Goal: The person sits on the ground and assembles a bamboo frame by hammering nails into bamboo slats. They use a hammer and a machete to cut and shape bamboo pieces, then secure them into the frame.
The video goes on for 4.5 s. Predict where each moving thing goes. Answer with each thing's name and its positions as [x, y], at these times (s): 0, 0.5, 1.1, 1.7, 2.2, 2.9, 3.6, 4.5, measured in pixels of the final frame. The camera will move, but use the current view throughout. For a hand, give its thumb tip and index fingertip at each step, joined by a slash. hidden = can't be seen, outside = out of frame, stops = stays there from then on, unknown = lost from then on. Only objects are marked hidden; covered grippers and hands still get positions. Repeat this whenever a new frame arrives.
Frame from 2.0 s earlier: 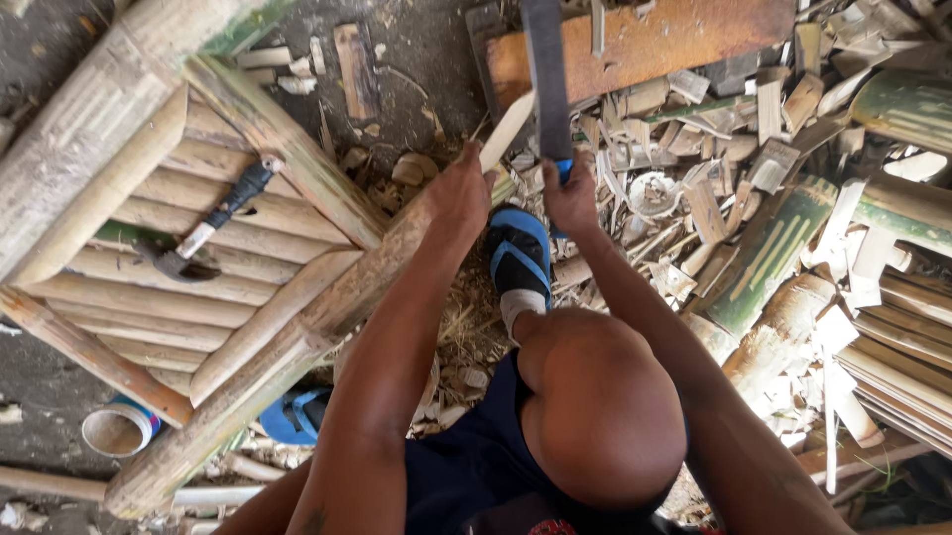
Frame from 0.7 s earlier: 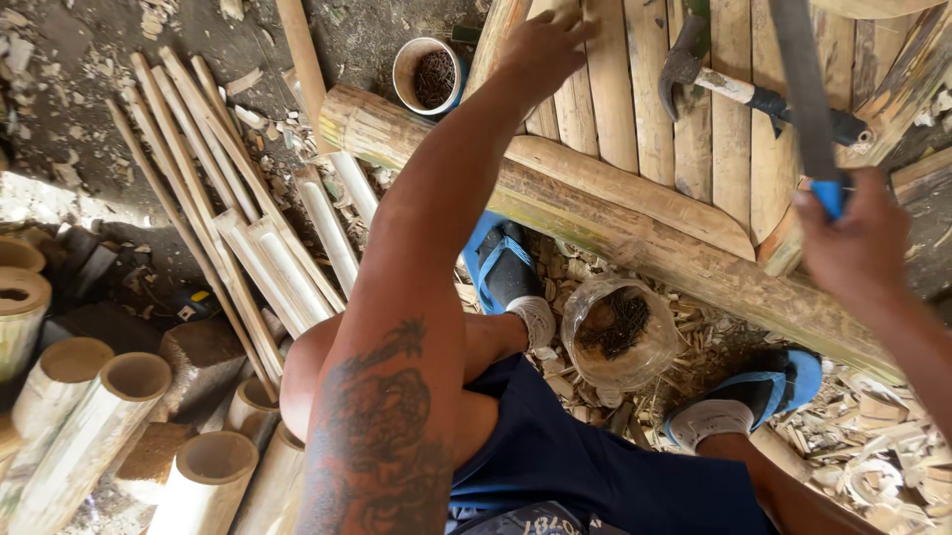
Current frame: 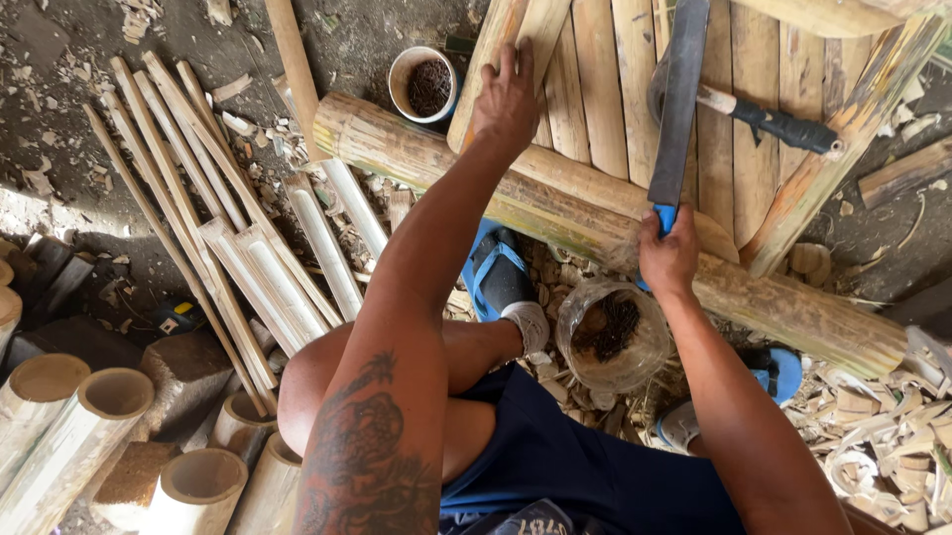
machete with blue handle: [677, 126] [794, 104] [769, 126] stops
claw hammer: [739, 110] [739, 110] [723, 133] [863, 238] [770, 275] [651, 100] [630, 18] [608, 32]
left hand: [538, 112]/[522, 44] [508, 99]/[527, 48] [521, 165]/[514, 168] [619, 342]/[621, 341] [613, 335]/[616, 334] outside outside outside
right hand: [646, 218]/[660, 223] [740, 212]/[786, 199] [724, 146]/[737, 123] [864, 177]/[850, 179] [727, 251]/[713, 244] [639, 149]/[630, 142] [612, 88]/[617, 71] [593, 90]/[591, 82]

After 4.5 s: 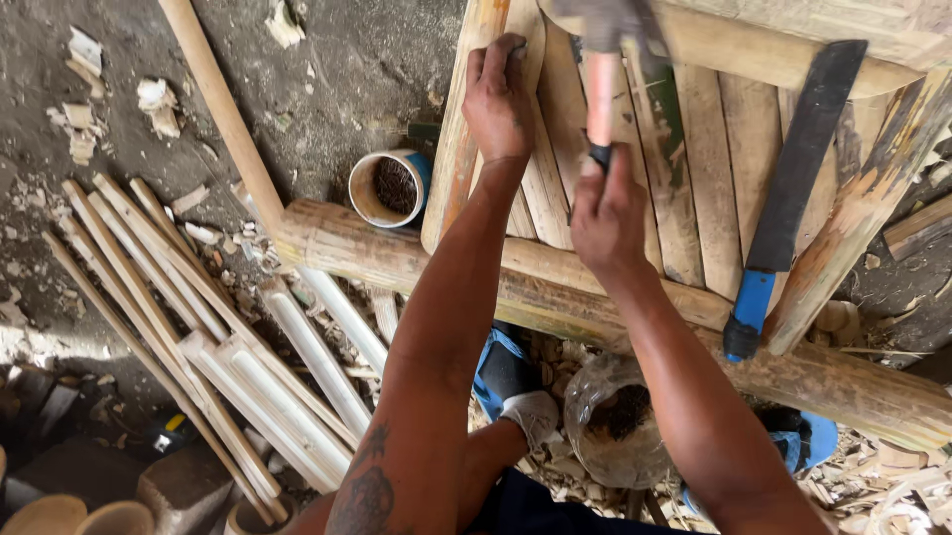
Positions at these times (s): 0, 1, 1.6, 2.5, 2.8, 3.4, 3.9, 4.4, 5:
claw hammer: [599, 126] [632, 120] [599, 104] [727, 277] [703, 299] [702, 297] [619, 275] [551, 260] [551, 253]
left hand: [515, 44]/[518, 32] [477, 105]/[462, 62] [483, 110]/[474, 71] [650, 394]/[647, 383] [635, 417]/[641, 400] [616, 277]/[607, 270] [492, 186]/[487, 179] [490, 181]/[490, 168] [498, 195]/[488, 144]
right hand: [586, 167]/[584, 155] [602, 144]/[592, 137] [569, 147]/[572, 144] [725, 306]/[730, 298] [700, 324]/[716, 319] [705, 329]/[719, 320] [621, 312]/[615, 313] [547, 292]/[552, 290] [551, 290]/[552, 291]

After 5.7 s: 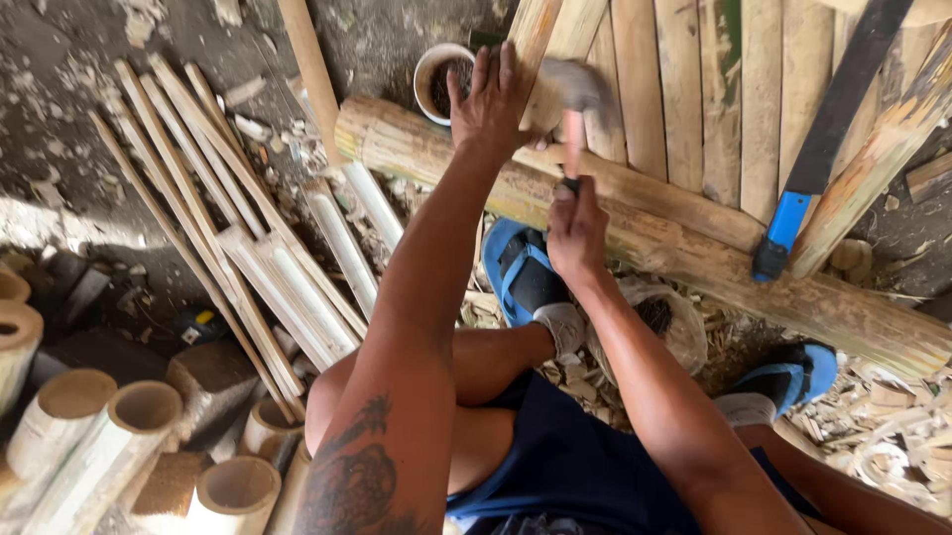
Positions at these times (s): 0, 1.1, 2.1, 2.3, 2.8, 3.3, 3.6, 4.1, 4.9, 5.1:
claw hammer: [573, 160] [573, 168] [599, 158] [683, 60] [660, 92] [616, 160] [593, 156] stops
long whitish split bamboo strip: [378, 211] [378, 211] [378, 211] [378, 211] [378, 211] [378, 211] [383, 251] [356, 245] [339, 237] [339, 237]
left hand: [541, 151]/[521, 51] [537, 149]/[527, 69] [539, 149]/[530, 76] [545, 151]/[532, 71] [541, 147]/[521, 66] [363, 132]/[347, 116] [365, 226]/[348, 223] [362, 256]/[342, 241] [350, 337]/[324, 333] [304, 359]/[288, 369]
right hand: [560, 198]/[560, 197] [559, 198]/[562, 202] [584, 179]/[584, 181] [651, 86]/[648, 84] [640, 125]/[650, 115] [531, 219]/[525, 199] [458, 261]/[450, 240] [448, 256]/[443, 240] [455, 271]/[451, 252] [460, 271]/[455, 252]

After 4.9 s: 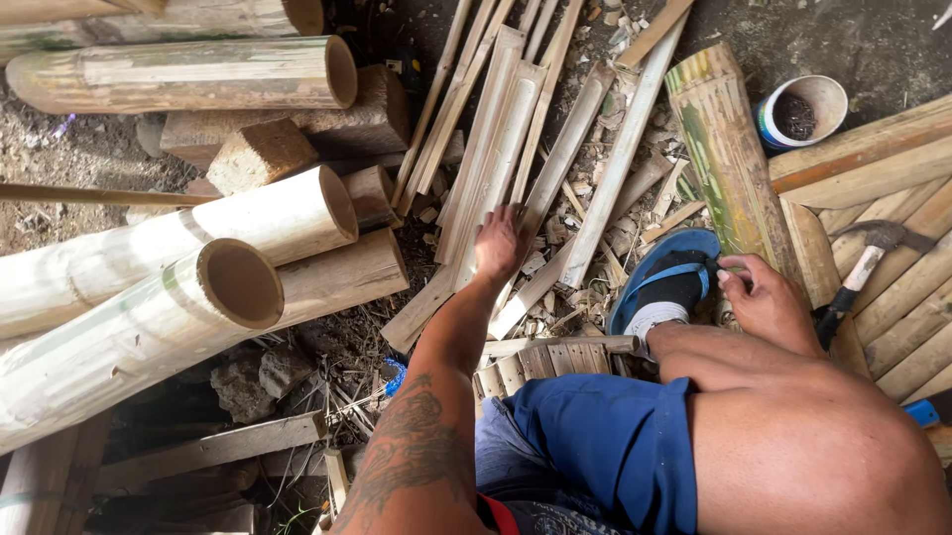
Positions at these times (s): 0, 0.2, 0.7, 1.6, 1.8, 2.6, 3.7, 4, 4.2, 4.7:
machete with blue handle: [937, 406] [937, 406] [937, 406] [937, 406] [937, 406] outside outside outside outside outside
mottled brown bamboo slat: [421, 308] [420, 308] [505, 134] outside outside outside outside outside outside outside
left hand: [528, 223]/[510, 200] [471, 199]/[451, 192] [479, 152]/[496, 160] [899, 240]/[913, 281] outside outside outside outside outside outside
right hand: [722, 275]/[725, 259] [726, 279]/[730, 263] [750, 298]/[754, 278] outside outside [916, 439]/outside outside outside outside outside

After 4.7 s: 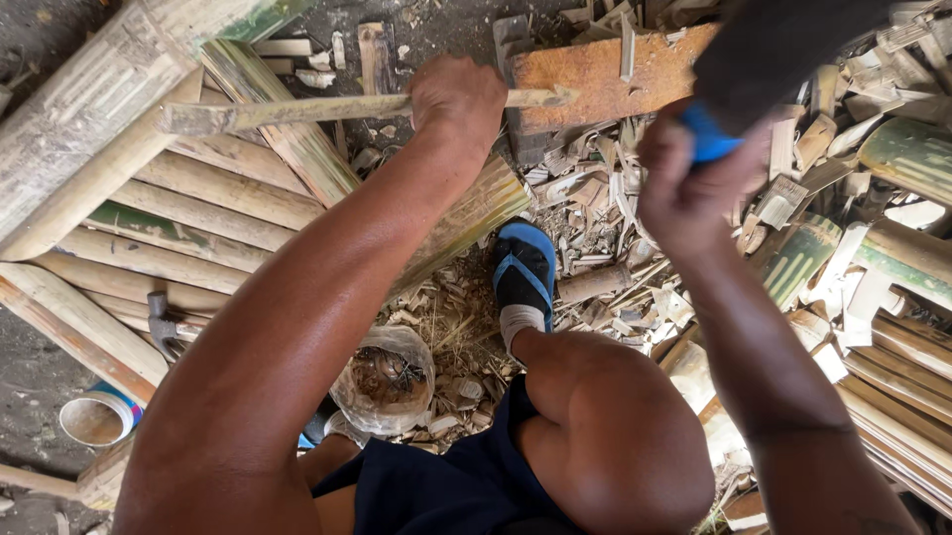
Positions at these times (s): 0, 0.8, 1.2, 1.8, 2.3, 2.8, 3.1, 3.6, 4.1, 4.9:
machete with blue handle: [773, 52] [557, 78] [656, 71] [541, 85] [563, 100] [587, 93] [626, 98] [645, 115] [560, 208] [528, 217]
mottled brown bamboo slat: [372, 107] [386, 128] [362, 125] [361, 135] [446, 219] [337, 251] [310, 197] [329, 174] [339, 183] [352, 197]
left hand: [446, 122]/[440, 110] [466, 125]/[457, 123] [442, 122]/[442, 111] [429, 119]/[433, 102] [483, 202]/[467, 181] [344, 230]/[296, 197] [323, 180]/[255, 159] [347, 163]/[287, 145] [347, 161]/[290, 140] [349, 161]/[317, 149]
right hand: [668, 132]/[680, 116] [585, 156]/[600, 141] [597, 136]/[614, 121] [570, 153]/[587, 145] [558, 175]/[572, 166] [565, 191]/[588, 174] [584, 197]/[599, 194] [591, 199]/[604, 193] [574, 235]/[584, 224] [534, 226]/[522, 221]

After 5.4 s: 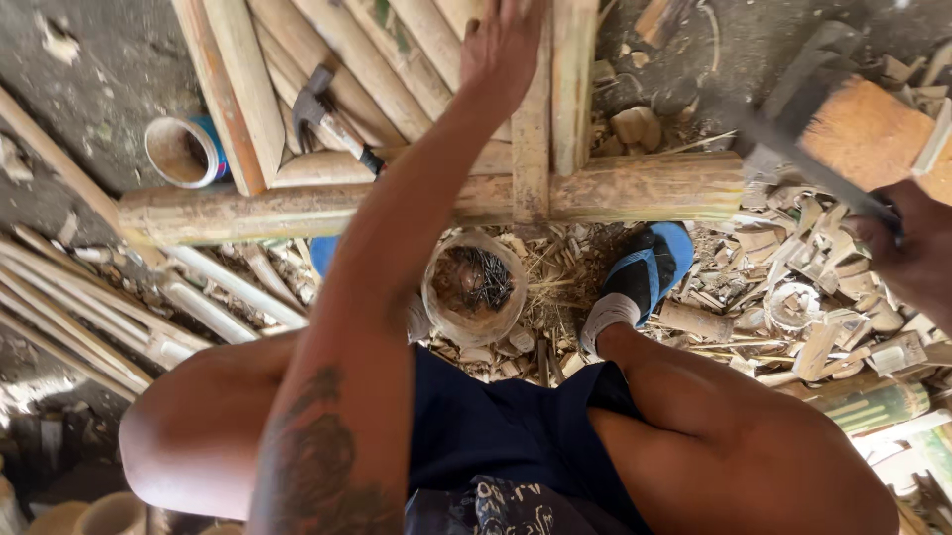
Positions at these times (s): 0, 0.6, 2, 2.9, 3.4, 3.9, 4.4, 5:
machete with blue handle: [811, 166] outside [907, 78] outside [875, 88] outside [906, 82] [921, 95]
mottled brown bamboo slat: [533, 74] [755, 153] [752, 153] [818, 129] [744, 152] [763, 185] [780, 184] [779, 178]
left hand: [517, 59]/outside [722, 189]/[757, 121] [701, 201]/[696, 170] [768, 188]/[777, 137] [715, 183]/[721, 126] [775, 175]/[745, 199] [819, 192]/[766, 196] [820, 184]/[769, 187]
right hand: [844, 218]/[855, 203] [858, 226]/[869, 225] [848, 165]/[870, 163] [902, 100]/[943, 97] [808, 170]/[831, 165] [864, 201]/[906, 189] [832, 172]/[854, 169] [850, 179]/[872, 177]

